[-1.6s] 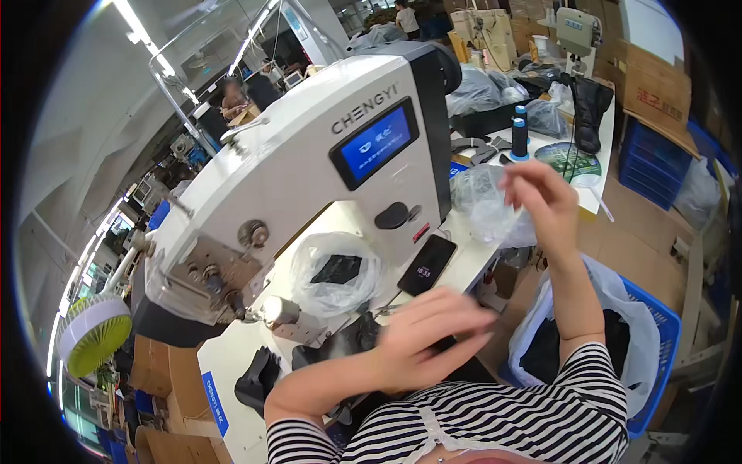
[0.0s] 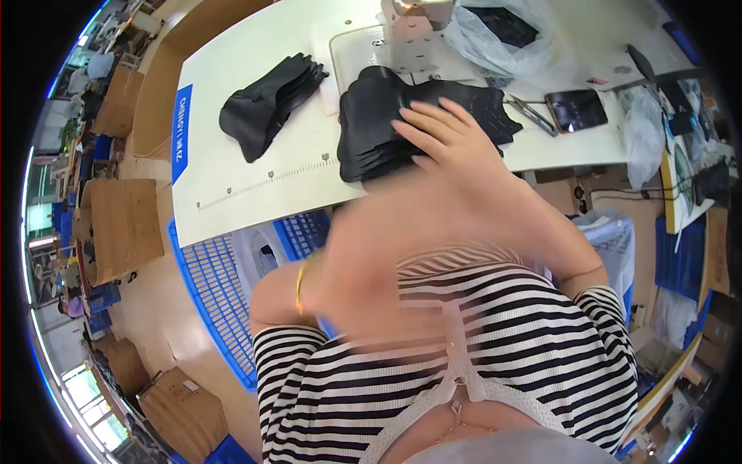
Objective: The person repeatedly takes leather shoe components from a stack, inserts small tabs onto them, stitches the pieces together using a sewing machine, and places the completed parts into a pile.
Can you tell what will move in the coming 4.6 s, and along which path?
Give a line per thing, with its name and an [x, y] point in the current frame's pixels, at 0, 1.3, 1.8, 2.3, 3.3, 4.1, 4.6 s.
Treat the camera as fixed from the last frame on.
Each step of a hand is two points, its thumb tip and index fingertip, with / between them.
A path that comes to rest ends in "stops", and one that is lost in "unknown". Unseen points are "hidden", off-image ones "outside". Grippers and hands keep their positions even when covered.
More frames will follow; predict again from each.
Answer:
black leather shoe upper: [397, 110] [408, 129] [412, 131] [404, 133] [399, 143] [421, 138] [422, 140]
small black tab: hidden hidden [506, 34] [435, 118] hidden [430, 116] [437, 116]
left hand: [408, 301]/[480, 280] [378, 92]/[380, 96] [393, 107]/[390, 105] [393, 109]/[393, 112] [403, 104]/[398, 90] [421, 107]/[414, 94] [428, 114]/[419, 98]
right hand: [422, 156]/[408, 127] [492, 25]/[489, 14] [505, 26]/[505, 21] [449, 103]/[437, 105] [445, 158]/[451, 178] [444, 127]/[446, 108] [449, 127]/[446, 112]

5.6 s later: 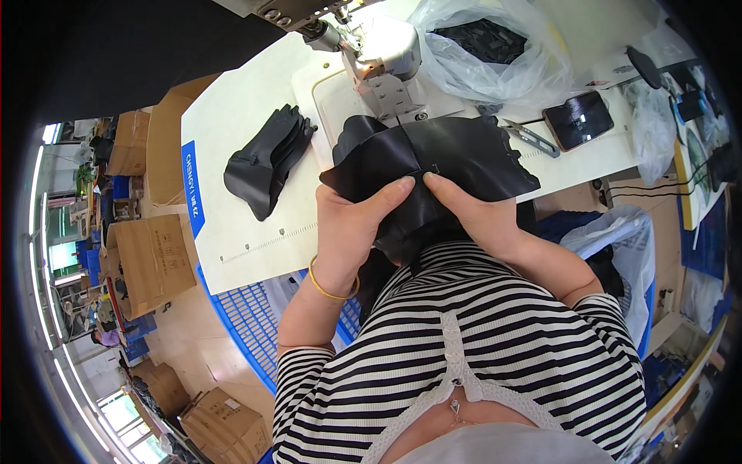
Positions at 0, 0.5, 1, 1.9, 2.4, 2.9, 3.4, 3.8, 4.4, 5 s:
black leather shoe upper: [425, 166] [425, 165] [406, 132] [378, 56] [372, 53] [372, 60] [389, 104] [397, 117] [399, 120] [404, 124]
small black tab: [419, 175] [416, 174] [396, 149] [362, 54] [366, 74] [370, 95] [374, 116] [393, 130] [395, 131] [403, 135]
left hand: [409, 181]/[399, 160] [402, 175]/[394, 156] [386, 150]/[370, 122] [346, 59]/[339, 49] [341, 58]/[338, 50] [328, 68]/[334, 52] [352, 126]/[357, 105] [382, 136]/[370, 103] [388, 141]/[370, 107] [388, 136]/[374, 107]
right hand: [432, 183]/[433, 160] [431, 178]/[432, 158] [455, 119]/[449, 115] [415, 27]/[414, 25] [412, 22]/[412, 19] [411, 27]/[413, 24] [431, 96]/[433, 84] [432, 113]/[433, 99] [433, 118]/[430, 102] [421, 142]/[421, 110]

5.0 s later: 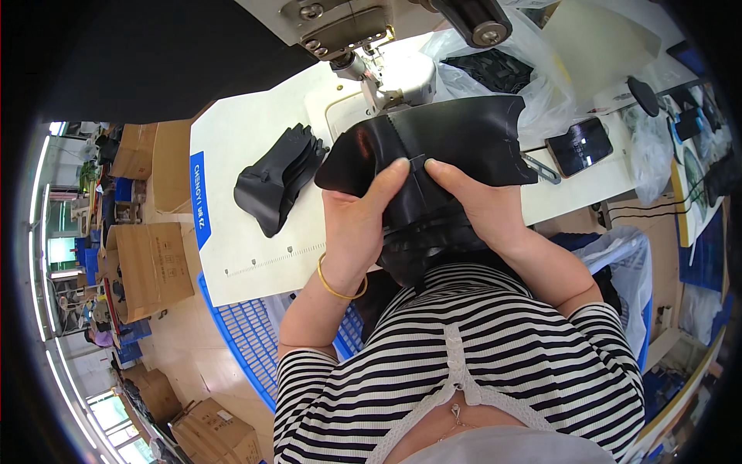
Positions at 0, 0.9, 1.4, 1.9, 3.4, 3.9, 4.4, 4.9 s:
black leather shoe upper: [420, 153] [407, 150] [394, 93] [391, 92] [283, 123] [276, 176] stops
black leather shoe upper: [431, 232] [431, 232] [431, 232] [431, 232] [431, 232] [431, 232] [397, 192] [400, 195]
small black tab: [417, 164] [404, 158] [383, 86] hidden [279, 128] [261, 182] stops
left hand: [404, 164]/[391, 135] [394, 160]/[381, 134] [367, 88]/[362, 82] [363, 86]/[358, 80] [261, 133]/[257, 125] [346, 170]/[325, 162] [365, 167]/[354, 161] [389, 192]/[387, 183]
right hand: [434, 171]/[434, 140] [453, 149]/[447, 139] [438, 78]/[429, 88] [439, 75]/[424, 81] [475, 75]/[461, 75] [492, 71]/[496, 68] [434, 189]/[428, 190] [422, 190]/[421, 191]

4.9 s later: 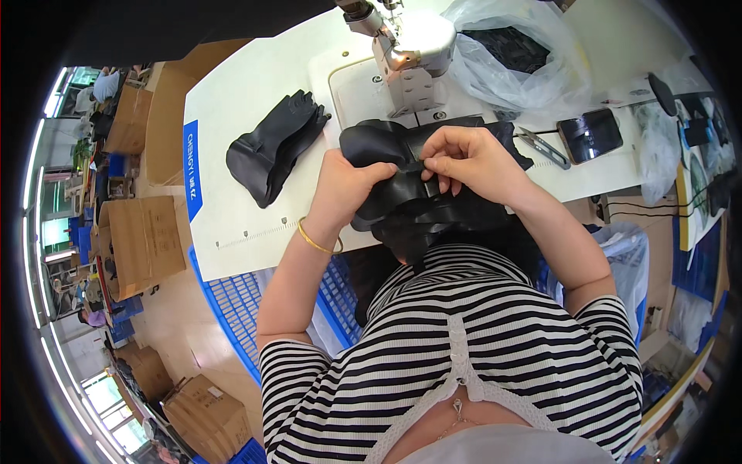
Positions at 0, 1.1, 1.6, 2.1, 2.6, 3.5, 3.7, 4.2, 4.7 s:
black leather shoe upper: [412, 162] [442, 163] [444, 166] [444, 163] [444, 162] [444, 162] [442, 159] [423, 103] [418, 75]
small black tab: [412, 168] [438, 180] [434, 170] [438, 173] [437, 173] [435, 173] [434, 172] [412, 107] [405, 83]
left hand: [394, 162]/[392, 153] [430, 183]/[413, 151] [412, 156]/[404, 140] [428, 175]/[413, 145] [432, 173]/[417, 145] [427, 174]/[415, 146] [424, 173]/[413, 143] [399, 108]/[391, 87] [387, 80]/[383, 62]
right hand: [430, 162]/[428, 163] [466, 176]/[459, 150] [451, 181]/[451, 156] unknown

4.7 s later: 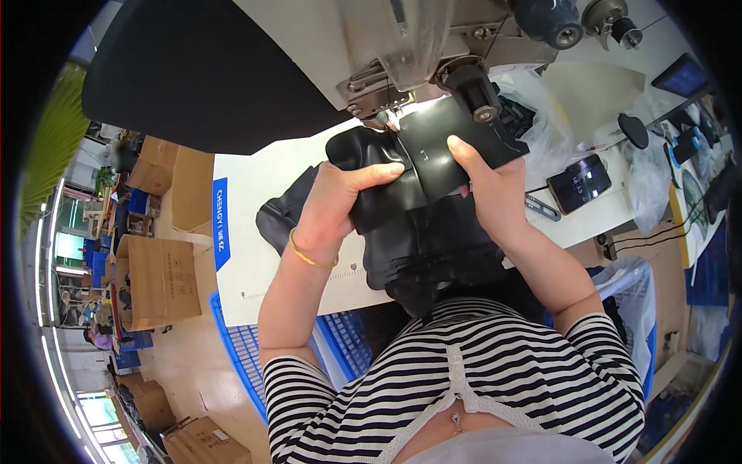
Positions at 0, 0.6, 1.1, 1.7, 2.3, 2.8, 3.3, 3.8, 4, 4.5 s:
black leather shoe upper: [417, 160] [413, 140] [408, 137] [407, 141] [426, 201] [428, 206] [431, 214] stops
small black tab: [408, 167] [402, 135] hidden hidden [421, 209] [425, 210] [427, 216] [429, 220] stops
left hand: [393, 166]/[390, 149] [386, 136]/[386, 127] [376, 134]/[380, 126] [352, 168]/[367, 139] [412, 214]/[401, 174] [420, 217]/[403, 181] [415, 213]/[399, 180] [421, 225]/[408, 188] [419, 222]/[407, 190] [421, 231]/[410, 196]
right hand: [451, 142]/[453, 140] [447, 112]/[438, 110] [443, 108]/[436, 109] [441, 110]/[441, 108] [463, 192]/[459, 177] [460, 204]/[458, 183] [443, 221]/[443, 200] [442, 227]/[441, 204] stops

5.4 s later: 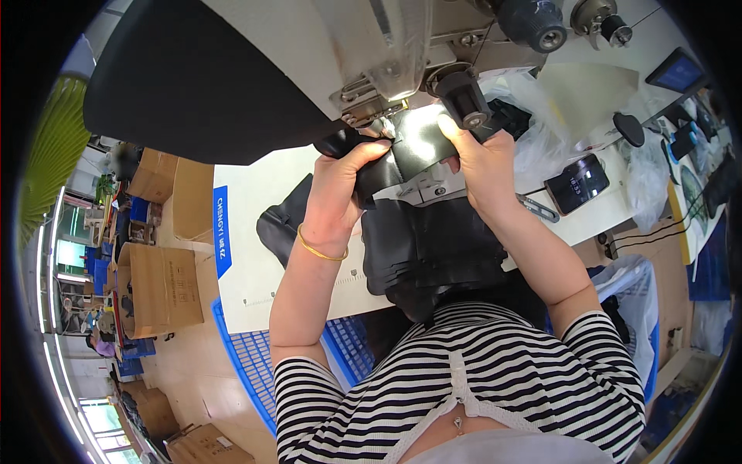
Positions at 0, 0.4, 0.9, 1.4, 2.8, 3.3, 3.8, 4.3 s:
black leather shoe upper: [406, 147] [406, 145] [404, 145] [400, 145] [299, 218] stops
black leather shoe upper: [427, 234] [427, 234] [427, 234] [427, 234] [418, 233] [412, 236] [409, 242] [430, 251]
small black tab: [394, 142] [394, 140] hidden hidden [283, 216] hidden hidden hidden
small black tab: hidden hidden hidden hidden [497, 110] [416, 232] [419, 237] [435, 250]
left hand: [383, 142]/[376, 133] [380, 142]/[376, 129] [376, 139]/[376, 132] [336, 129]/[345, 128] [369, 209]/[367, 207] [396, 233]/[399, 230] [413, 237]/[413, 234] [422, 247]/[417, 229]
right hand: [447, 120]/[437, 125] [445, 116]/[435, 118] [443, 117]/[436, 121] [445, 112]/[439, 114] [504, 107]/[501, 101] [430, 230]/[418, 224] [424, 236]/[425, 234] [450, 277]/[434, 265]

